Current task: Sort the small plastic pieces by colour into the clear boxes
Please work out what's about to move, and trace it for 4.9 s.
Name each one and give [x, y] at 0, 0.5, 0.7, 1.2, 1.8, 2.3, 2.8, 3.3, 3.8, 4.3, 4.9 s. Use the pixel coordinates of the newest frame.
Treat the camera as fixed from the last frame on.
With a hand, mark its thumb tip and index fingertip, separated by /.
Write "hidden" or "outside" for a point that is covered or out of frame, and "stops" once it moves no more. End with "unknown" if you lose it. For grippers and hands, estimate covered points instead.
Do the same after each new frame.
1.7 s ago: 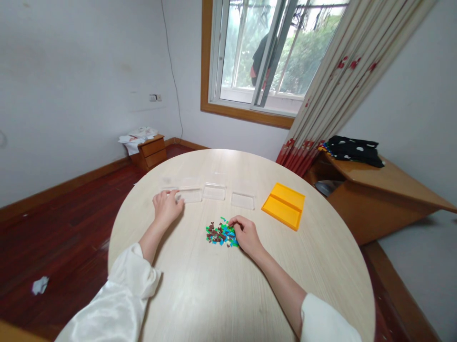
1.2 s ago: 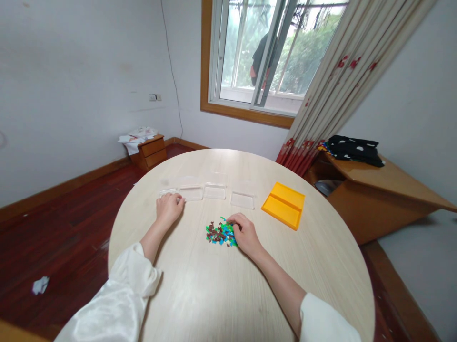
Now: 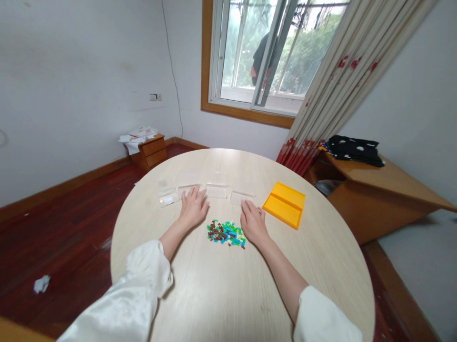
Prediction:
left hand: [206, 202]/[205, 191] [207, 203]/[206, 192] [207, 203]/[207, 193] [206, 204]/[210, 202] [219, 218]/[221, 220] [220, 222]/[223, 220] [217, 215]/[221, 217] [221, 216]/[222, 217] [223, 213]/[225, 214] [229, 226]/[233, 227] [219, 209]/[220, 213]
right hand: [245, 213]/[241, 202] [251, 212]/[257, 200] [249, 212]/[252, 201] [244, 219]/[235, 220] [238, 229]/[226, 230] [237, 226]/[230, 231] [238, 223]/[228, 224] [234, 227]/[229, 225] [235, 219]/[233, 221] [246, 210]/[241, 207] [245, 211]/[239, 209]

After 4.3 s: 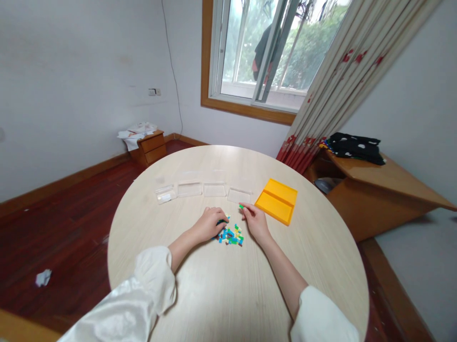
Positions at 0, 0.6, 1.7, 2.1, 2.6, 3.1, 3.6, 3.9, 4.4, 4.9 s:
pile of small multicoloured plastic pieces: [228, 234] [220, 232] stops
left hand: [225, 224]/[229, 225] [215, 207]/[216, 211] [207, 210]/[212, 208] [210, 219]/[215, 222] [208, 212]/[213, 212] [209, 213]/[212, 211] [208, 213]/[212, 213] [209, 213]/[213, 213] [209, 214]/[214, 214] [210, 215]/[213, 216]
right hand: [242, 208]/[238, 205] [241, 209]/[235, 207] [232, 215]/[226, 213] [230, 223]/[224, 223] [239, 212]/[232, 211] [239, 213]/[235, 208] [239, 212]/[234, 211] [237, 221]/[231, 217] [236, 214]/[232, 212] [233, 218]/[230, 215]

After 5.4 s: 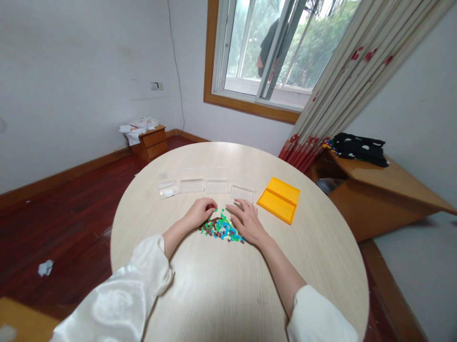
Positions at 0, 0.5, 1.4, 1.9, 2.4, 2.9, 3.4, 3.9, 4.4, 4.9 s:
left hand: [214, 210]/[217, 210] [214, 208]/[217, 209] [211, 210]/[220, 211] [211, 212]/[220, 211] [212, 212]/[221, 213] [213, 212]/[219, 218] stops
right hand: [232, 216]/[226, 207] [229, 216]/[223, 208] [234, 210]/[229, 205] [234, 210]/[227, 205] [229, 215]/[223, 207] [238, 207]/[232, 207] [231, 212]/[225, 213] [239, 207]/[234, 210] [224, 224]/[219, 221] [228, 218]/[222, 219]

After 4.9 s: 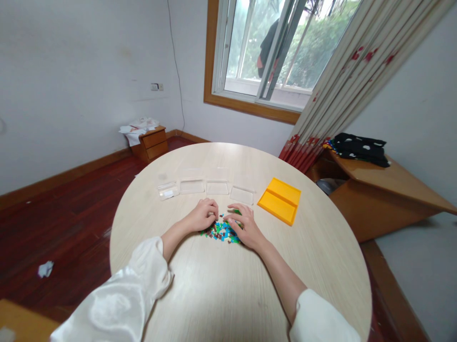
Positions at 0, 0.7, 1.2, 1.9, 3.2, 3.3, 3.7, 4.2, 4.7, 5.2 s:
left hand: [213, 216]/[217, 222] [212, 215]/[217, 220] [212, 216]/[218, 222] [213, 219]/[223, 221] [216, 220]/[224, 222] [217, 222]/[224, 224] [213, 215]/[224, 212] [213, 216]/[219, 221] [215, 219]/[222, 223] [216, 216]/[225, 216]
right hand: [227, 220]/[222, 220] [231, 215]/[223, 215] [231, 214]/[224, 216] [231, 214]/[225, 213] [235, 211]/[229, 215] [234, 211]/[229, 214] [236, 217]/[226, 216] [248, 215]/[241, 218] [245, 223]/[239, 228] [245, 224]/[237, 227]

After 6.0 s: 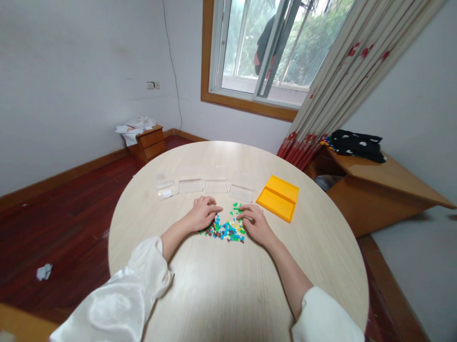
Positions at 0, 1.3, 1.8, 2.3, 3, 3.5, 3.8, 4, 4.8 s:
bunch of small green plastic pieces: hidden hidden [244, 209] [241, 212] [249, 206] [293, 206] stops
left hand: [214, 212]/[222, 212] [210, 203]/[211, 205] [208, 202]/[211, 203] [187, 189]/[188, 194] [161, 188]/[162, 185] [186, 192]/[184, 199] [203, 213]/[203, 216] [209, 223]/[211, 227] [206, 223]/[209, 227]
right hand: [244, 219]/[236, 221] [241, 215]/[235, 210] [242, 213]/[241, 209] [240, 213]/[239, 212] [251, 209]/[251, 210] [291, 201]/[292, 197] [263, 205]/[260, 202] [242, 211]/[237, 209] [239, 215]/[231, 213]

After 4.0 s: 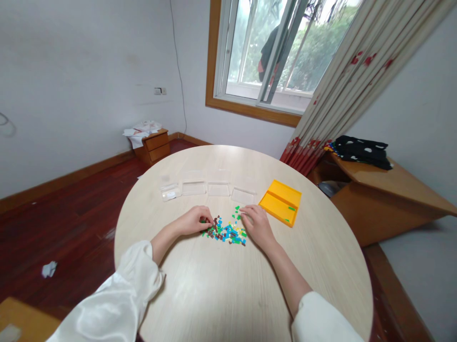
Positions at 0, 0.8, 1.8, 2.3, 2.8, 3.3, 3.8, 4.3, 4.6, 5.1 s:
left hand: [212, 224]/[214, 228] [210, 225]/[212, 228] [201, 201]/[200, 202] [183, 191]/[184, 192] [171, 191]/[174, 191] [173, 191]/[175, 190] [189, 194]/[190, 197] [195, 196]/[190, 205] [202, 201]/[198, 208] [208, 207]/[204, 214]
right hand: [244, 214]/[239, 212] [241, 217]/[233, 216] [236, 220]/[230, 215] [238, 219]/[235, 222] [241, 218]/[238, 221] [269, 207]/[266, 209] [287, 207]/[284, 203] [277, 208]/[272, 205] [260, 214]/[255, 214] [259, 215]/[255, 215]

